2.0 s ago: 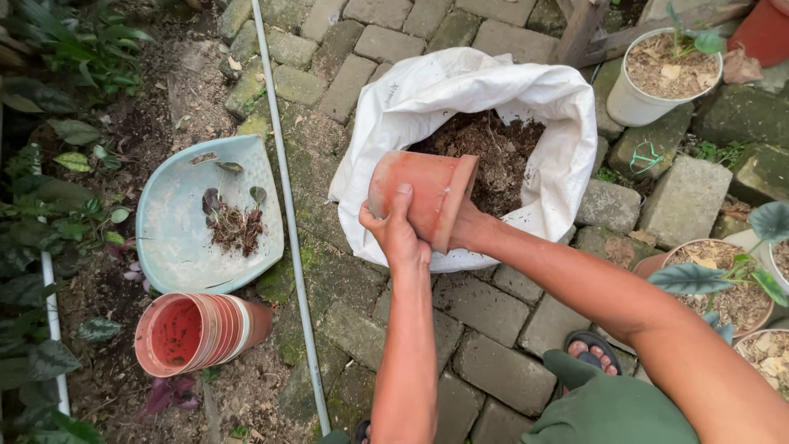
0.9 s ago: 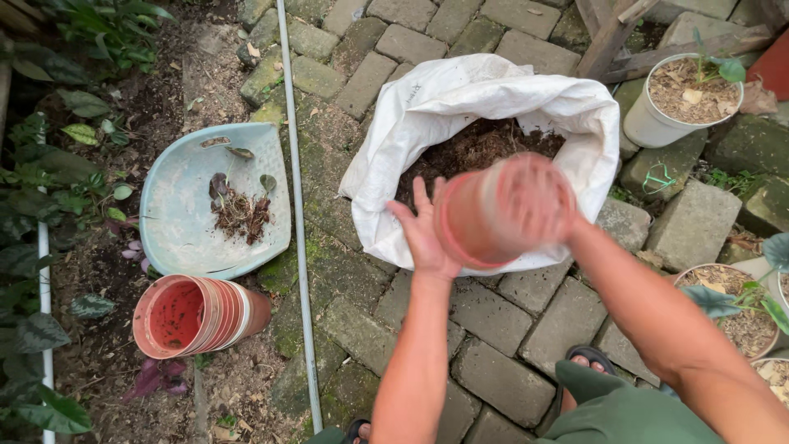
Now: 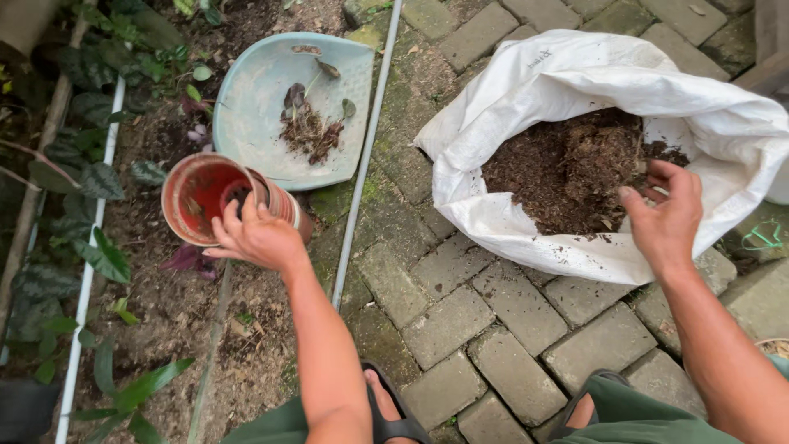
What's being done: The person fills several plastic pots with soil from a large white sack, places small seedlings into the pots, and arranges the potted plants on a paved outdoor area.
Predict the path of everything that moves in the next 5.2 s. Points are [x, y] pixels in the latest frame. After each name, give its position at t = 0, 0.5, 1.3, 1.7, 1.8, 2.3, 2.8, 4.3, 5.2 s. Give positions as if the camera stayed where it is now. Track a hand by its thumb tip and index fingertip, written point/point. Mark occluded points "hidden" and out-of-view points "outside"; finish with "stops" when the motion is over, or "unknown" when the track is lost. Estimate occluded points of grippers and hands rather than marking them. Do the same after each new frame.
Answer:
terracotta-colored plastic pot: [212, 200] [236, 206] stops
clump of soil with roots: [600, 160] [574, 159] [564, 170] [560, 167] [562, 170] [563, 162] [568, 164] hidden hidden
left hand: [257, 206]/[250, 195] [527, 189]/[519, 149] [563, 184]/[545, 157] [555, 188]/[538, 154] [558, 183]/[542, 152] [560, 173]/[550, 154] [565, 180]/[560, 162] [520, 199]/[515, 184] [529, 216]/[529, 203]
right hand: [623, 190]/[656, 169] [563, 197]/[608, 143] [570, 204]/[591, 155] [568, 195]/[578, 156] [569, 192]/[577, 160] [573, 190]/[582, 156] [583, 174]/[583, 163] [608, 181]/[602, 166] [611, 175]/[629, 150]

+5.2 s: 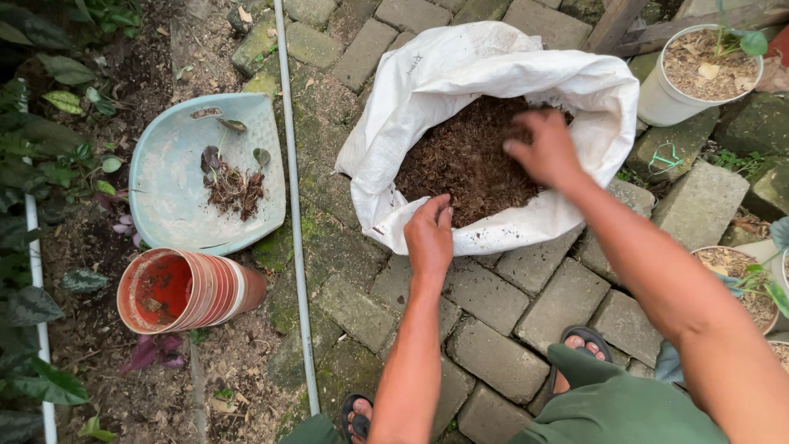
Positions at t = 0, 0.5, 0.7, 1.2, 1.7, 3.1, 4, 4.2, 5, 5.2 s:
large white sack of soil: [488, 139] [487, 141] [508, 130] [495, 147] stops
white pot with veined arrow-shaped leaf: hidden outside outside outside outside [784, 212] [752, 164] stops
terracotta-colored pot with grey-green leafy plant: [732, 289] [732, 289] [732, 289] [732, 289] [732, 289] [732, 289] [717, 272] [696, 232] [673, 230] [673, 230]
left hand: [449, 208]/[446, 196] [400, 201]/[402, 195] [418, 196]/[395, 173] [493, 206]/[426, 176] [610, 271]/[612, 248] [603, 286]/[602, 271] [594, 283]/[591, 270] [595, 281]/[592, 268] [651, 317]/[651, 300] [725, 311]/[729, 296]
right hand: [508, 148]/[516, 121] [527, 133]/[514, 115] [536, 126]/[523, 107] [584, 142]/[574, 145] [758, 227]/[770, 224] outside [745, 260]/[733, 258] [729, 249]/[710, 249] outside outside

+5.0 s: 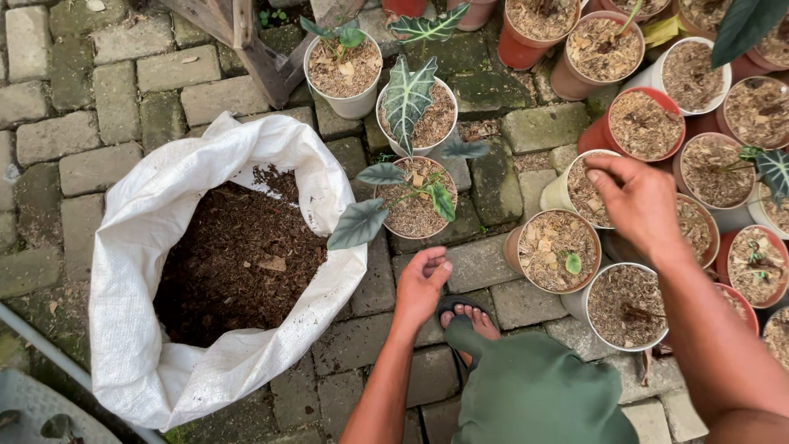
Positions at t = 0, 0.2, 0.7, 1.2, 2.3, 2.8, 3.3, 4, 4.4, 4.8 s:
terracotta-colored plastic pot: [555, 250] [555, 250] [555, 250] [555, 250] [488, 208] [497, 247] [209, 286] [217, 272] [118, 354] [138, 342]
small one-leaf seedling with root ball: [571, 261] [571, 261] [571, 261] [571, 261] [497, 211] [512, 239] [229, 221] hidden hidden hidden
left hand: [453, 263]/[447, 248] [464, 245]/[462, 227] [446, 254]/[453, 240] [491, 261]/[486, 244] [478, 245]/[453, 224] [427, 270]/[432, 257] [197, 368]/[121, 348] [259, 312]/[148, 303] [183, 361]/[8, 424] [197, 353]/[35, 407]
right hand: [590, 174]/[590, 158] [516, 171]/[514, 156] [659, 281]/[663, 261] [565, 331]/[553, 329] [508, 248]/[509, 230] [531, 267]/[519, 260] [291, 185]/[289, 184] [281, 199]/[224, 214] [243, 248]/[216, 206] [250, 242]/[238, 204]

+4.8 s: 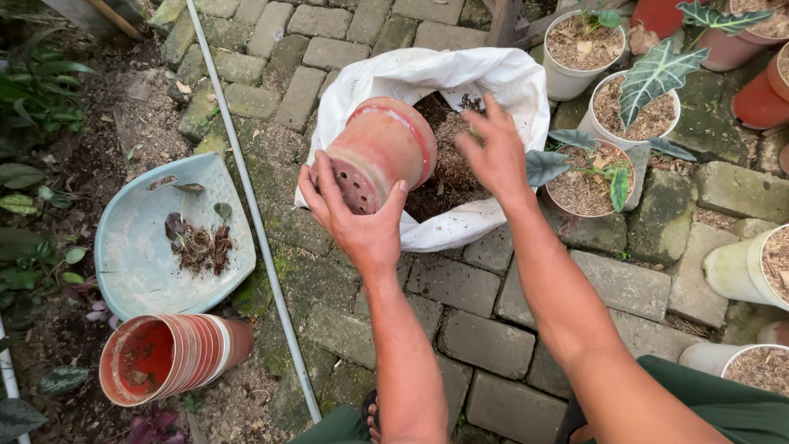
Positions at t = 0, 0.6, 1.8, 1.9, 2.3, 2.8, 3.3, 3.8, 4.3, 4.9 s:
terracotta-colored plastic pot: [377, 155] [498, 146] [359, 189] [340, 214] [180, 251] [133, 362] stops
small one-leaf seedling with root ball: hidden hidden [470, 138] [470, 138] [470, 138] [470, 138] [470, 138] [407, 161] [411, 156] [421, 152]
left hand: [405, 187]/[321, 150] [344, 169]/[386, 154] [286, 228]/[316, 179] [272, 237]/[299, 188] [245, 288]/[248, 251] [276, 248]/[277, 223] [425, 173]/[408, 149] [401, 175]/[375, 166] [410, 178]/[382, 160] [415, 166]/[397, 149]
right hand: [451, 147]/[459, 113] [485, 110]/[471, 110] [351, 264]/[346, 257] [338, 277]/[329, 273] [213, 307]/[203, 297] [232, 305]/[209, 290] [478, 160]/[500, 130] [418, 192]/[432, 138] [427, 192]/[431, 135] [427, 182]/[432, 136]

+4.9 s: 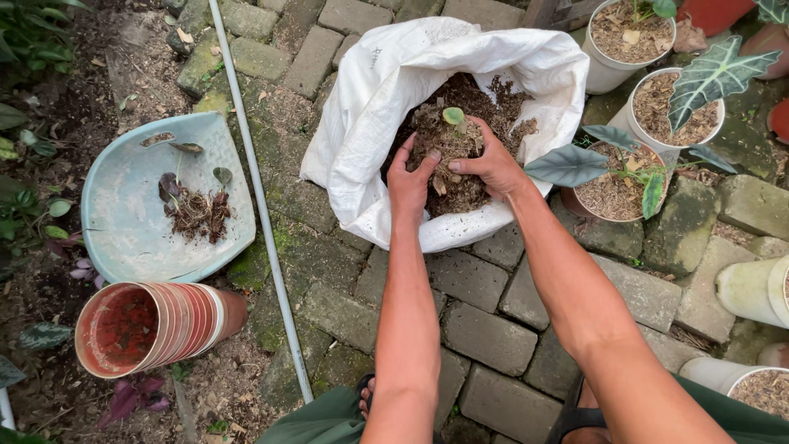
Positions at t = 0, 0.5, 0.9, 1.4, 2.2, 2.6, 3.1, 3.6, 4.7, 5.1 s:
left hand: [439, 149]/[420, 128] [440, 171]/[414, 127] [449, 161]/[418, 120] [448, 160]/[422, 124] [441, 163]/[424, 126] [437, 162]/[425, 132] [438, 163]/[425, 127] [438, 157]/[426, 131] [434, 157]/[426, 131] [440, 154]/[428, 140]
right hand: [451, 167]/[459, 118] [450, 162]/[453, 114] [447, 147]/[453, 112] [447, 148]/[447, 124] [448, 160]/[442, 129] [449, 163]/[442, 131] [449, 161]/[443, 129] [451, 159]/[444, 132] [449, 150]/[440, 127] [451, 151]/[441, 126]

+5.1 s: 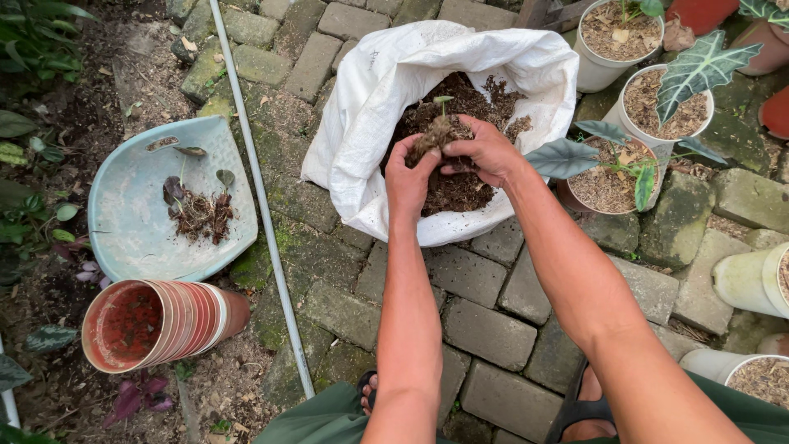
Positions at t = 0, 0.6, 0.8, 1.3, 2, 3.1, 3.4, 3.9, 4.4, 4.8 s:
small one-leaf seedling with root ball: [441, 128] [425, 133] [424, 134] [420, 132] [439, 133] [453, 142] [449, 147] [452, 145] [451, 143] [444, 145]
left hand: [436, 150]/[425, 137] [414, 143]/[408, 131] [410, 145]/[407, 130] [412, 145]/[415, 134] [439, 156]/[425, 148] [442, 152]/[431, 136] [445, 162]/[432, 142] [446, 160]/[434, 155] [448, 159]/[438, 154] [444, 161]/[445, 150]
right hand: [447, 148]/[437, 124] [458, 156]/[441, 122] [458, 160]/[437, 122] [435, 164]/[440, 139] [442, 151]/[443, 121] [452, 149]/[447, 142] [447, 145]/[450, 146] [445, 154]/[446, 146] [451, 150]/[451, 148] [451, 154]/[447, 139]

